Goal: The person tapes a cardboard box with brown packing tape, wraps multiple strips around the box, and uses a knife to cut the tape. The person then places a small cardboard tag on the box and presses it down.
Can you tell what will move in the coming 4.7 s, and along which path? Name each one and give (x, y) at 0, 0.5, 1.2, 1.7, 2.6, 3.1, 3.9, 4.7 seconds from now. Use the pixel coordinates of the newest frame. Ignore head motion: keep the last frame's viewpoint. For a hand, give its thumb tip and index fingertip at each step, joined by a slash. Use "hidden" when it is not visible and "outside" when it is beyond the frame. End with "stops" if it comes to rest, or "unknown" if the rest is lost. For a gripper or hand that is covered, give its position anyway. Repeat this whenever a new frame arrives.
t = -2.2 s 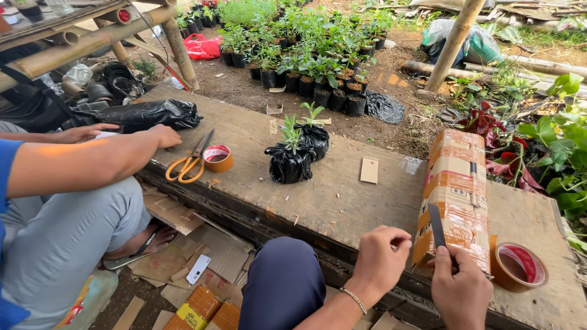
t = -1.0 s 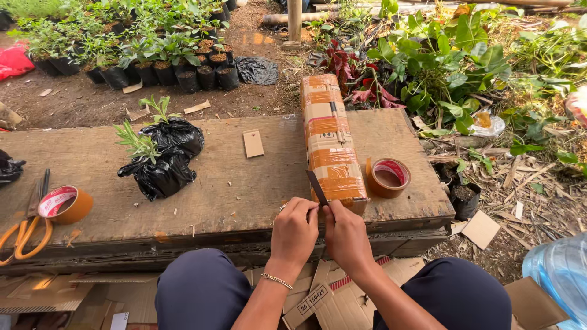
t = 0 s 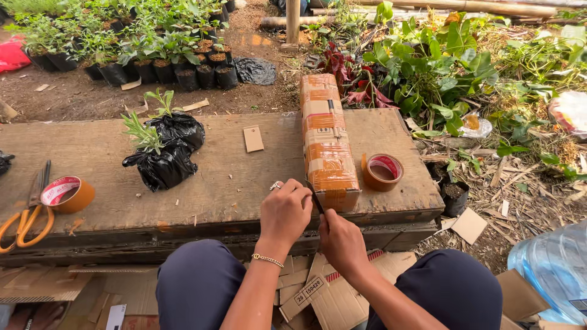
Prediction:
long taped cardboard box: (327, 139) (327, 139) (327, 139) (312, 142) (292, 143) (280, 144) (304, 132) (303, 131)
dark knife blade: (316, 200) (316, 177) (330, 191) (350, 166) (363, 178) (318, 177) (339, 158) (302, 181)
left hand: (309, 197)/(308, 196) (308, 194)/(306, 196) (296, 196)/(301, 196) (321, 187)/(301, 168) (344, 198)/(341, 184) (276, 182)/(263, 164) (294, 193)/(287, 172) (287, 189)/(288, 184)
right hand: (321, 217)/(328, 223) (318, 197)/(323, 204) (341, 205)/(342, 210) (356, 182)/(349, 186) (361, 196)/(356, 199) (323, 193)/(321, 199) (340, 177)/(338, 181) (314, 195)/(308, 205)

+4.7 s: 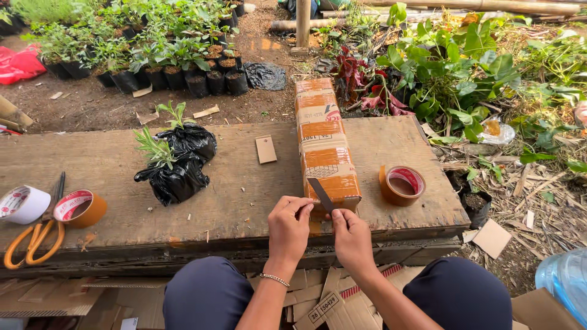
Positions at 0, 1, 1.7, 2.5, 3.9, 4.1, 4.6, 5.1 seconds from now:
dark knife blade: (322, 195) (315, 193) (311, 193) (345, 189) (382, 177) (387, 182) (394, 186) (380, 178)
left hand: (309, 205)/(310, 200) (306, 204)/(306, 202) (294, 221)/(268, 185) (319, 215)/(300, 204) (314, 203)/(312, 196) (272, 198)/(289, 215) (329, 205)/(305, 184) (310, 199)/(316, 196)
right hand: (335, 210)/(328, 219) (322, 210)/(326, 222) (317, 213)/(321, 223) (345, 212)/(347, 219) (369, 193)/(361, 199) (371, 197)/(362, 204) (379, 195)/(367, 198) (370, 188)/(361, 199)

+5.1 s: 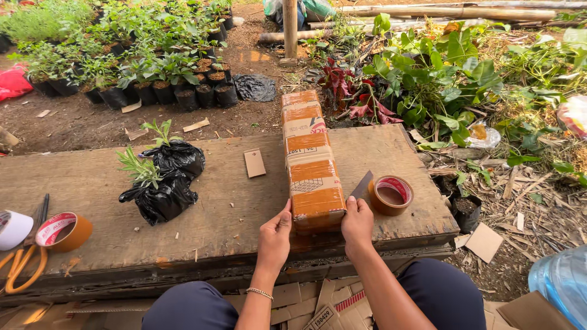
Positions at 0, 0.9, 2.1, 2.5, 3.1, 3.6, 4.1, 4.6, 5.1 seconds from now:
long taped cardboard box: (310, 158) (309, 156) (312, 161) (312, 163) (309, 162) (305, 159) (294, 164) (306, 156) (307, 160)
dark knife blade: (361, 185) (360, 173) (360, 171) (363, 186) (359, 181) (348, 189) (330, 193) (344, 183) (373, 168)
left hand: (290, 210)/(298, 207) (323, 216)/(287, 190) (307, 219)/(291, 201) (317, 226)/(283, 207) (299, 236)/(275, 219) (305, 214)/(285, 198) (279, 201)/(259, 191) (288, 202)/(278, 188) (272, 207)/(275, 195)
right hand: (352, 196)/(344, 207) (352, 190)/(344, 192) (352, 191)/(346, 197) (361, 196)/(348, 200) (356, 194)/(347, 201) (347, 205)/(339, 217) (330, 209)/(321, 212) (340, 199)/(330, 204) (372, 189)/(363, 197)

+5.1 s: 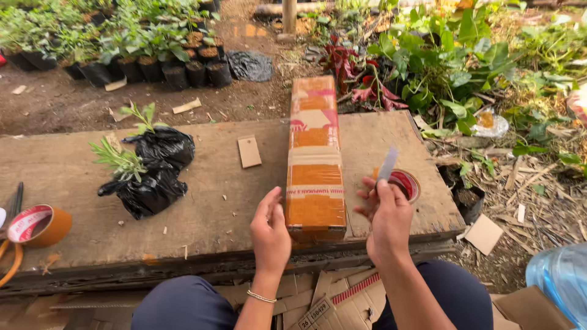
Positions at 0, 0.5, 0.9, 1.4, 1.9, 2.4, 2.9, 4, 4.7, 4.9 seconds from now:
long taped cardboard box: (315, 154) (323, 155) (318, 159) (321, 167) (319, 165) (315, 166) stops
dark knife blade: (387, 165) (372, 181) (371, 182) (365, 180) (365, 179) hidden hidden hidden hidden hidden
small cardboard tag: (249, 152) (249, 152) (249, 152) (249, 152) (249, 152) (249, 152) (249, 152) (249, 152) (250, 156) (279, 138)
left hand: (277, 207)/(279, 192) (295, 224)/(293, 200) (301, 234)/(292, 206) (325, 252)/(288, 211) (330, 236)/(295, 202) (334, 226)/(290, 203) (311, 222)/(289, 204) (290, 155)/(300, 153) (259, 168)/(250, 157) (271, 156)/(273, 148)
right hand: (385, 187)/(375, 196) (372, 192)/(360, 196) (370, 193)/(357, 198) (363, 190)/(355, 202) (363, 189)/(355, 203) (355, 187)/(356, 213) (332, 218)/(351, 191) (335, 162)/(332, 148) (346, 176)/(340, 169) (343, 166)/(339, 162)

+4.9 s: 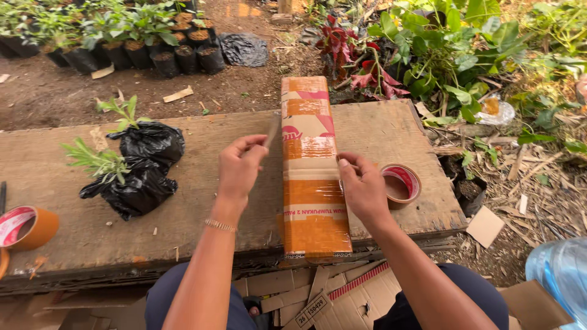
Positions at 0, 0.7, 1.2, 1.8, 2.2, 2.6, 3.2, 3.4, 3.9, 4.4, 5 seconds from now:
long taped cardboard box: (312, 163) (308, 162) (332, 158) (318, 160) (309, 160) (305, 154) (303, 152) (303, 151) (312, 150) (305, 148) (309, 157)
left hand: (263, 149)/(266, 140) (310, 194)/(297, 172) (284, 170)/(291, 174) (247, 161)/(282, 162) (290, 170)/(293, 162) (293, 177)/(293, 162) (317, 223)/(262, 160) (321, 233)/(266, 161) (332, 220)/(292, 158) (338, 243)/(297, 161) (337, 246)/(300, 172)
right hand: (342, 161)/(338, 156) (346, 163)/(336, 156) (361, 166)/(348, 171) (358, 161)/(346, 171) (329, 178)/(335, 156) (319, 183)/(333, 154) (323, 185)/(335, 158) (321, 184)/(334, 156) (285, 117)/(299, 90) (275, 102)/(290, 74) (287, 131)/(298, 102)

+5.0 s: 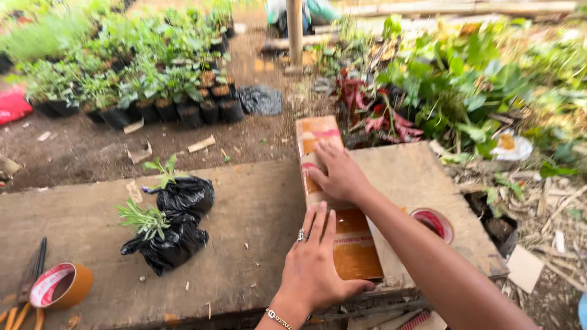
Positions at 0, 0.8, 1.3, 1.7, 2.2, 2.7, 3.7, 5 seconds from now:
long taped cardboard box: (334, 197) (334, 191) (330, 190) stops
left hand: (371, 288)/(328, 213) (362, 279)/(353, 235) (361, 278)/(353, 234) (364, 275)/(356, 231) stops
right hand: (310, 172)/(318, 145) (362, 239)/(366, 214) (361, 235)/(367, 210) stops

